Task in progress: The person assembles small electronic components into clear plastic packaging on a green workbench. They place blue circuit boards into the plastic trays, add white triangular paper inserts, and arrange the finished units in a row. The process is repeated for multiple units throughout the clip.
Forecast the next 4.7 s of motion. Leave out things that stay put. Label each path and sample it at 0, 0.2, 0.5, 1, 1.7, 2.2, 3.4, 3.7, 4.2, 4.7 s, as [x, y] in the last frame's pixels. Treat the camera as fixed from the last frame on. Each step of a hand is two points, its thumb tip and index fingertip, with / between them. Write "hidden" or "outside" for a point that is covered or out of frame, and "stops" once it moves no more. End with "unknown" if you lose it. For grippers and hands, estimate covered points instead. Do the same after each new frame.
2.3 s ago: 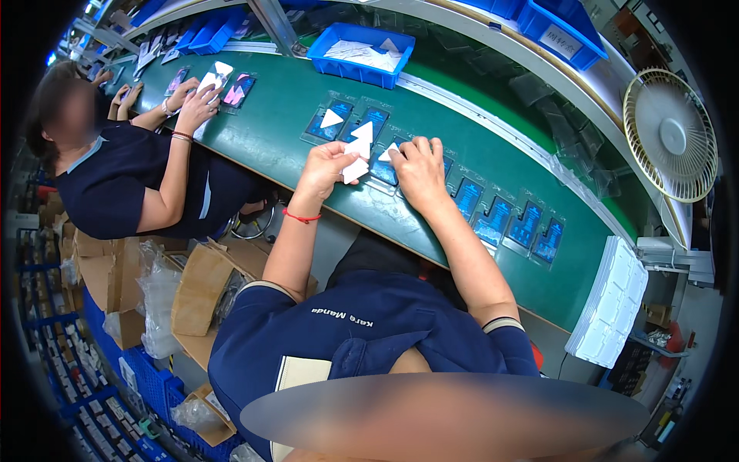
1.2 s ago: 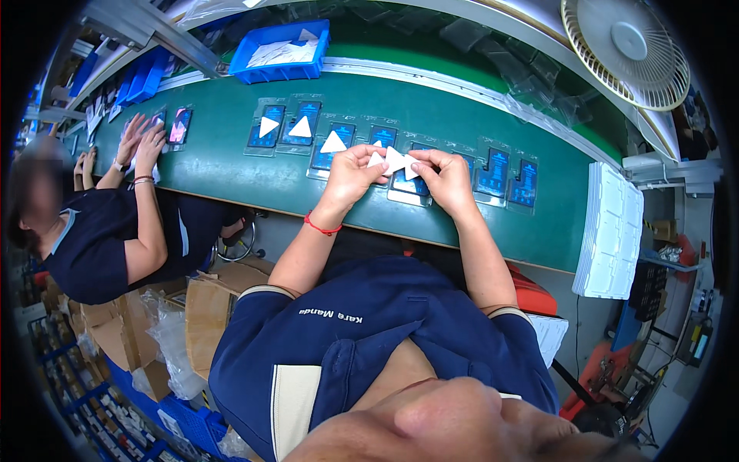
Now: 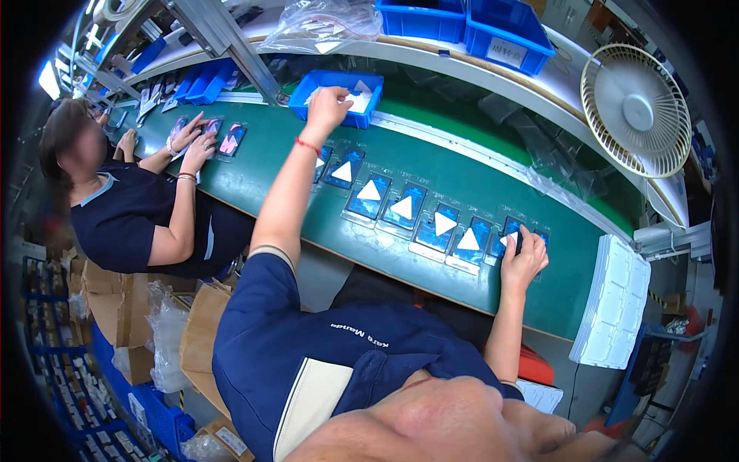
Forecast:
blue board in clear tray: [368, 198] [368, 198] [368, 198] [368, 198] [368, 198] [366, 191] [296, 160] [295, 160] [288, 160] [272, 158]
blue board in clear tray: [404, 208] [404, 208] [404, 208] [404, 208] [404, 208] [404, 208] [321, 170] [319, 170] [309, 167] [296, 165]
blue board in clear tray: [438, 229] [438, 229] [438, 229] [438, 229] [448, 218] [310, 174] stops
blue board in clear tray: [506, 239] [506, 239] [506, 239] [506, 239] [506, 239] [499, 238] [417, 204] [418, 202] [409, 198] [396, 192]
blue board in clear tray: [539, 243] [539, 243] [539, 243] [539, 243] [537, 248] [530, 243] [452, 209] [452, 206] [444, 200] [428, 194]
white paper triangle: [369, 192] [369, 192] [369, 192] [369, 192] [369, 192] [364, 190] [294, 161] [291, 160] [283, 160] [268, 157]
white paper triangle: hidden hidden [356, 101] [447, 189] hidden hidden hidden hidden hidden hidden
left hand: [353, 104]/[348, 95] [355, 109]/[351, 97] [351, 104]/[347, 95] [440, 186]/[438, 190] [459, 260]/[463, 221] [385, 201]/[360, 169] [318, 167]/[296, 155] [318, 167]/[297, 156] [317, 166]/[299, 159] [306, 165]/[295, 161]
right hand: [512, 236]/[523, 227] [508, 237]/[520, 229] [507, 238]/[517, 231] [468, 223]/[475, 214] [501, 266]/[532, 231] [490, 270]/[504, 238] [431, 257]/[431, 210] [427, 245]/[423, 213] [421, 236]/[414, 209] [407, 228]/[400, 202]

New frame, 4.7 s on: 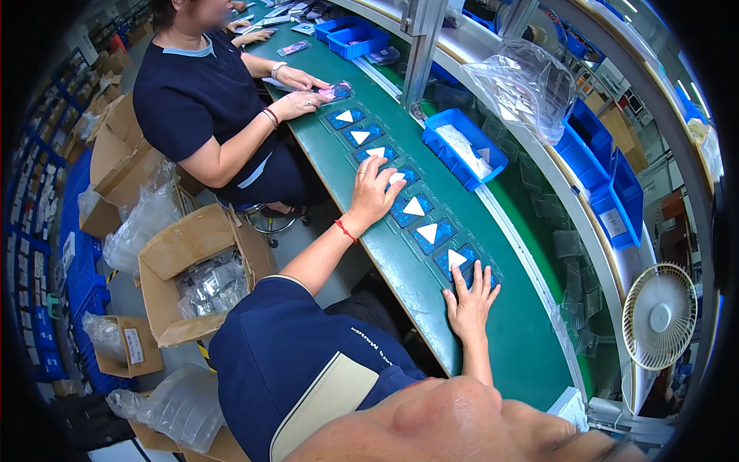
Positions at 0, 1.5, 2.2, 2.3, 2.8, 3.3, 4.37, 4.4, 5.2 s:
blue board in clear tray: [378, 155] [370, 147] [360, 143] stops
blue board in clear tray: [398, 179] [392, 171] [375, 160] stops
blue board in clear tray: [458, 259] [450, 251] [436, 235] [443, 237] stops
blue board in clear tray: [483, 278] [475, 271] [454, 254] [460, 265] stops
white paper triangle: [376, 152] [370, 146] [363, 142] stops
white molded tray: [569, 407] [569, 407] [569, 407] [569, 407] [551, 454] outside outside stops
left hand: [402, 182]/[393, 171] [396, 177]/[391, 170] [382, 175]/[382, 168] [386, 173]/[385, 167] [485, 329]/[494, 327] [495, 345]/[499, 344] [495, 352]/[496, 351] [495, 352]/[496, 351] [507, 333]/[509, 330]
right hand: [445, 292]/[454, 268] [438, 283]/[448, 259] [423, 264]/[444, 238] [447, 274]/[475, 251] [526, 435]/[531, 440] outside outside outside [524, 322]/[533, 322]

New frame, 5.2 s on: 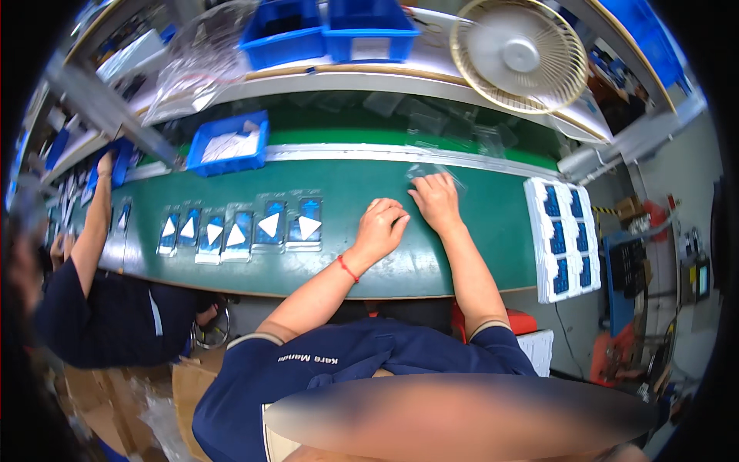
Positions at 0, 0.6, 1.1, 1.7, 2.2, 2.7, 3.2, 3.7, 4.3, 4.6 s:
blue board in clear tray: [169, 232] [169, 232] [136, 237] [153, 235] [153, 235] [153, 235] [153, 235] [153, 235] hidden hidden
blue board in clear tray: [189, 226] [189, 226] [151, 230] [166, 228] [166, 228] [166, 228] [166, 228] [166, 228] hidden hidden
blue board in clear tray: [211, 236] [211, 236] [164, 240] [180, 236] [180, 236] [180, 236] [180, 236] [180, 236] hidden hidden
blue board in clear tray: [239, 233] [239, 233] [186, 233] [191, 230] stops
blue board in clear tray: [270, 224] [259, 230] [212, 222] stops
blue board in clear tray: [306, 223] [293, 216] [243, 215] [239, 222] stops
white paper triangle: [169, 229] [169, 229] [136, 235] [151, 233] [151, 233] [151, 233] [151, 233] [151, 233] hidden hidden
clear plastic tray: [432, 179] [421, 176] [425, 179] [418, 195] [415, 217] [425, 226] stops
clear plastic tray: hidden hidden hidden [423, 196] [443, 206] [457, 227] stops
clear plastic tray: hidden hidden hidden hidden [494, 150] [496, 151] [414, 203] [419, 200] [384, 214] [397, 223]
clear plastic tray: hidden hidden hidden hidden hidden [503, 159] [425, 219] [425, 208] [495, 236] [501, 243]
left hand: [407, 218]/[405, 214] [317, 221]/[298, 201] [257, 222]/[243, 202] [411, 187]/[413, 187] [397, 195]/[395, 200] [408, 209]/[403, 198] [404, 198]/[395, 173] [402, 195]/[408, 185] [363, 186]/[363, 191] [375, 198]/[370, 193]
right hand: [415, 192]/[420, 184] [429, 189]/[431, 165] [432, 191]/[433, 168] [415, 204]/[426, 180] [431, 212]/[446, 192] [483, 162]/[504, 152] [445, 187]/[433, 185] [400, 200]/[427, 156] [483, 210]/[508, 191] [486, 153]/[500, 140]

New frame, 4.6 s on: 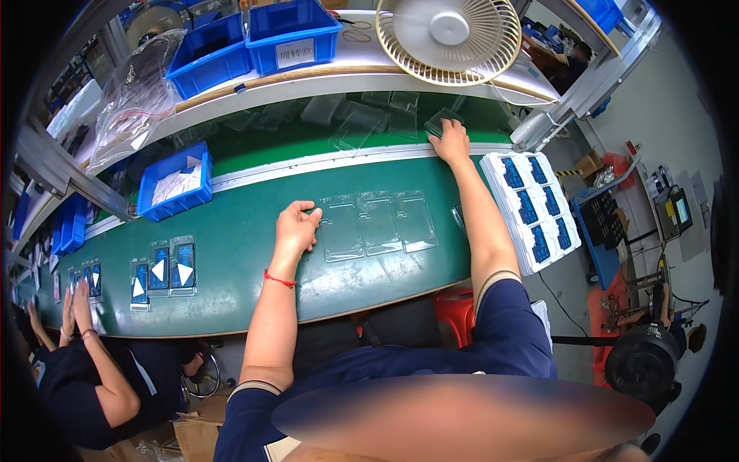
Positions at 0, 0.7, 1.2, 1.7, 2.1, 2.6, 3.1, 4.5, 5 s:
clear plastic tray: [460, 217] [460, 217] [460, 217] [460, 217] [475, 216] hidden hidden hidden hidden
clear plastic tray: [443, 122] [325, 190] [261, 220] [275, 240] [291, 239] [291, 222] [294, 231] stops
clear plastic tray: [446, 122] [331, 188] [285, 226] [325, 209] stops
blue L-shaped board: [551, 202] [551, 202] [551, 202] [551, 202] [551, 202] [551, 202] [551, 202] [549, 184] [523, 191]
blue L-shaped board: [562, 233] [562, 233] [562, 233] [562, 233] [562, 233] [562, 233] [567, 216] hidden hidden
left hand: [319, 211]/[313, 207] [341, 213]/[334, 208] [250, 223]/[251, 226] [247, 232]/[239, 224] [278, 234]/[265, 212] [320, 274]/[315, 249] [320, 270]/[315, 245] [274, 238]/[273, 236] [274, 233]/[273, 232]
right hand: [432, 137]/[444, 120] [339, 188]/[333, 180] [280, 224]/[283, 199] [331, 237]/[350, 200] [462, 217]/[478, 207] [549, 218]/[556, 217] [561, 219]/[574, 214] [538, 184]/[552, 188] [509, 193]/[527, 193]

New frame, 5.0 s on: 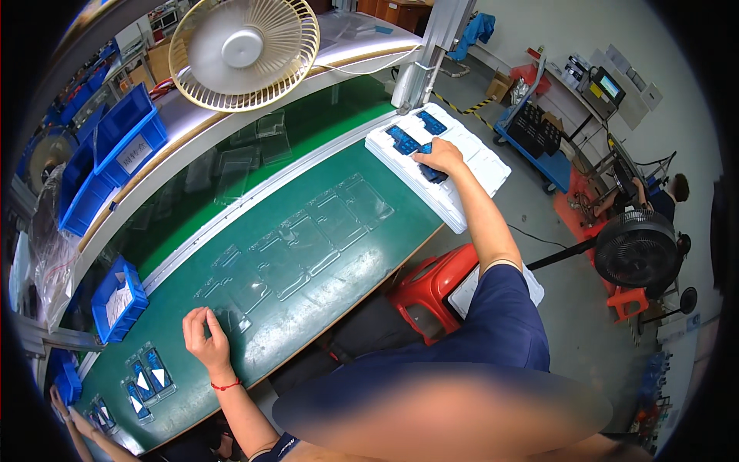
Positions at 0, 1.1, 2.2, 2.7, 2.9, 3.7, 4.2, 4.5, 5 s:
blue L-shaped board: [403, 141] [406, 141] [292, 287] [236, 331] [225, 333] [224, 341] [225, 305] [216, 314] [216, 314]
blue L-shaped board: [431, 122] [399, 125] [295, 282] [223, 334] [210, 343] [219, 341] [220, 345] [226, 330] [248, 271]
blue L-shaped board: [432, 170] hidden [285, 298] [211, 354] [200, 364] [207, 360] [205, 367] [209, 356] [217, 348]
blue L-shaped board: [424, 151] hidden [288, 295] [209, 358] [199, 370] [205, 365] [201, 375] [205, 365] [209, 358]
blue L-shaped board: hidden hidden [313, 264] [280, 289] [268, 298] [229, 330] [226, 342] [230, 332] [234, 328]
blue L-shaped board: hidden hidden [289, 299] hidden hidden hidden [201, 375] [204, 366] [207, 360]
left hand: [206, 311]/[205, 310] [204, 309]/[204, 310] [327, 313]/[299, 262] [240, 339]/[238, 317] [223, 347]/[225, 324] [244, 344]/[229, 322] [233, 350]/[218, 331] [239, 342]/[227, 326] [238, 342]/[229, 321]
right hand: [414, 159]/[435, 149] [395, 130]/[408, 120] [283, 270]/[278, 246] [241, 315]/[248, 307] [228, 319]/[224, 308] [225, 340]/[216, 322] [230, 300]/[224, 271] [231, 318]/[219, 294] [254, 266]/[248, 238]

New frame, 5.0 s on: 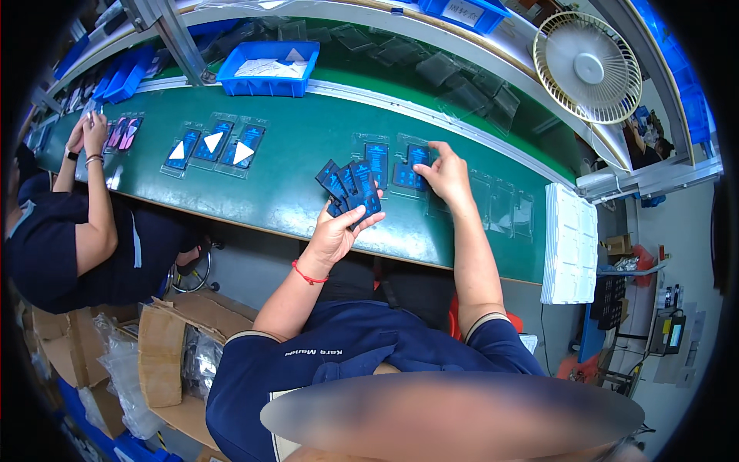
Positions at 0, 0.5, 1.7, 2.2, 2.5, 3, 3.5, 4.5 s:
clear plastic tray: [523, 214] [523, 214] [523, 214] [523, 214] [523, 214] [518, 217] [501, 208] [493, 207]
blue L-shaped board: [365, 188] [429, 187] [462, 193] stops
blue L-shaped board: [349, 188] [390, 197] [497, 204] stops
blue L-shaped board: [335, 187] [364, 191] [434, 209] [491, 207] [481, 210] stops
blue L-shaped board: [329, 186] [361, 191] [416, 200] [412, 205] [449, 212] [517, 215] [500, 207] [492, 207]
left hand: [361, 202]/[367, 181] [389, 213]/[393, 193] [429, 216]/[430, 197] [423, 220]/[420, 200] [457, 226]/[454, 190] [434, 201]/[431, 170] [404, 201]/[404, 168] [273, 61]/[272, 58]
right hand: [417, 168]/[432, 147] [434, 183]/[437, 181] [449, 207]/[453, 201] [496, 205]/[506, 208] [457, 215]/[462, 209] [516, 212]/[526, 199] [491, 208]/[507, 198] [484, 207]/[499, 195]

